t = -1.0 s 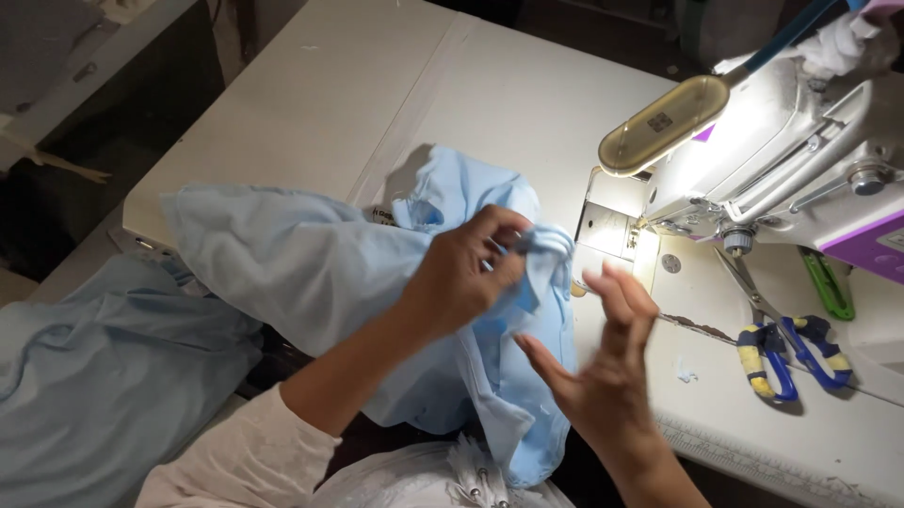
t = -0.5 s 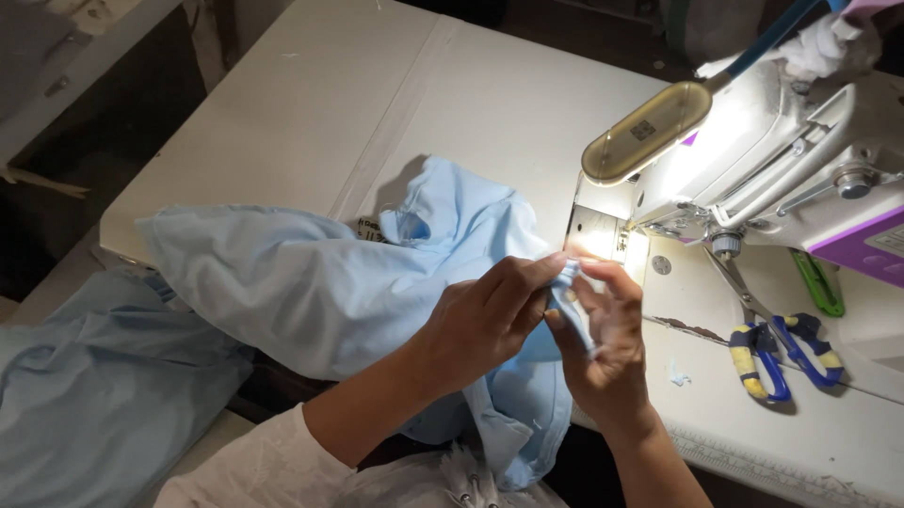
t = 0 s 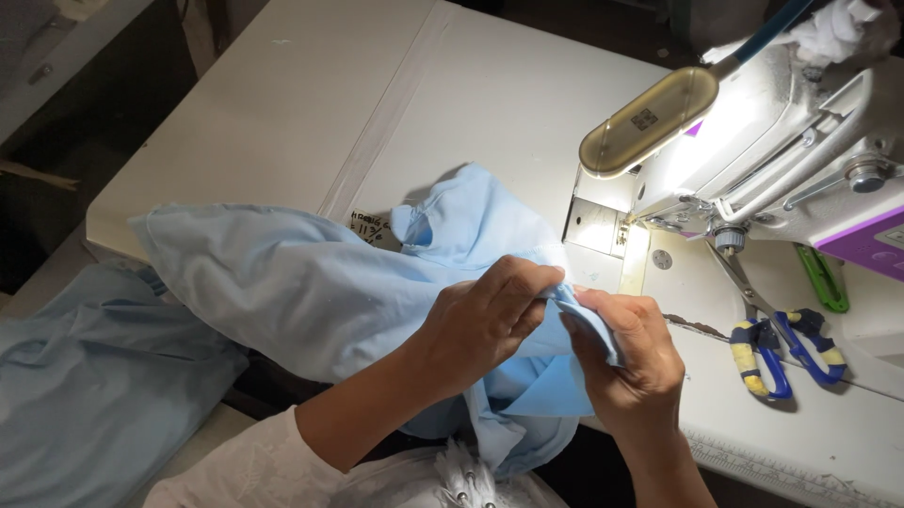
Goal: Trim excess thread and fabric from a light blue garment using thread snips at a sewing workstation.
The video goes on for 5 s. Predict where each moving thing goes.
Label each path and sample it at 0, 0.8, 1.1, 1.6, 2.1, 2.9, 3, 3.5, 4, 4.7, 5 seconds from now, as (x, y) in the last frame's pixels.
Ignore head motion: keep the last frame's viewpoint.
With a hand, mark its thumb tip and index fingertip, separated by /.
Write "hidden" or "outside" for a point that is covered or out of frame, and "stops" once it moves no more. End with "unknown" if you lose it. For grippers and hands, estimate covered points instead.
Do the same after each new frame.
light blue garment: (410, 294) (423, 299) (417, 308) (408, 311) (423, 313) (435, 316) (438, 317) (437, 316) (439, 320) (439, 314) (470, 321)
left hand: (538, 302)/(553, 278) (529, 345)/(528, 320) (507, 338)/(540, 333) (520, 334)/(542, 342) (562, 350)/(575, 303) (583, 322)/(578, 329) (585, 321)/(580, 326) (576, 323)/(575, 329) (585, 328)/(573, 333) (582, 301)/(570, 300) (536, 168)/(518, 179)
right hand: (570, 323)/(582, 296) (602, 332)/(574, 339) (590, 365)/(532, 346) (543, 391)/(528, 391) (596, 367)/(602, 343) (588, 366)/(597, 347) (587, 365)/(596, 346) (587, 367)/(586, 337) (601, 365)/(602, 344) (620, 343)/(628, 319) (492, 458)/(529, 361)

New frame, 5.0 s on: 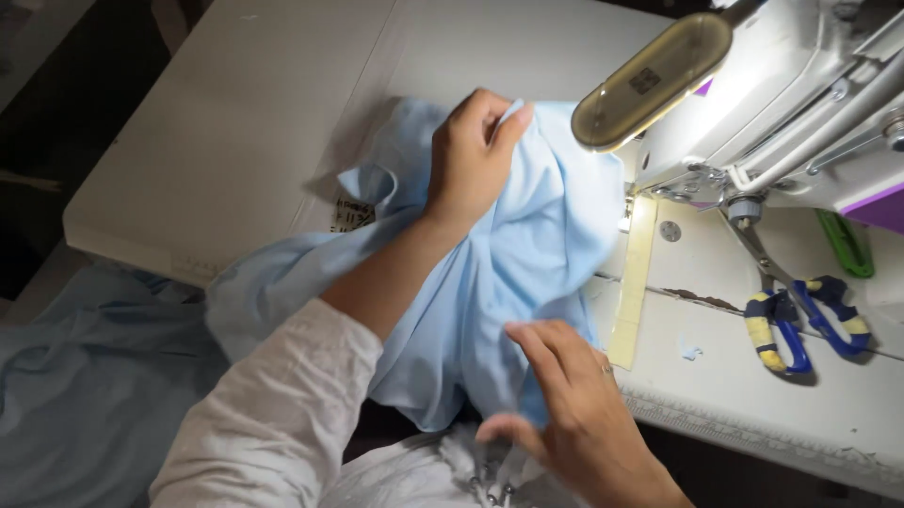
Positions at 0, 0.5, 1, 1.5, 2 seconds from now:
light blue garment: (459, 289) (431, 262) (407, 279) (414, 272) (412, 268)
left hand: (523, 116)/(504, 130) (499, 378)/(479, 326) (514, 332)/(510, 324) (520, 317)/(541, 320) (509, 321)/(552, 315)
right hand: (484, 430)/(520, 330) (515, 361)/(525, 293) (544, 365)/(503, 315) (553, 337)/(534, 342) (594, 314)/(570, 322)

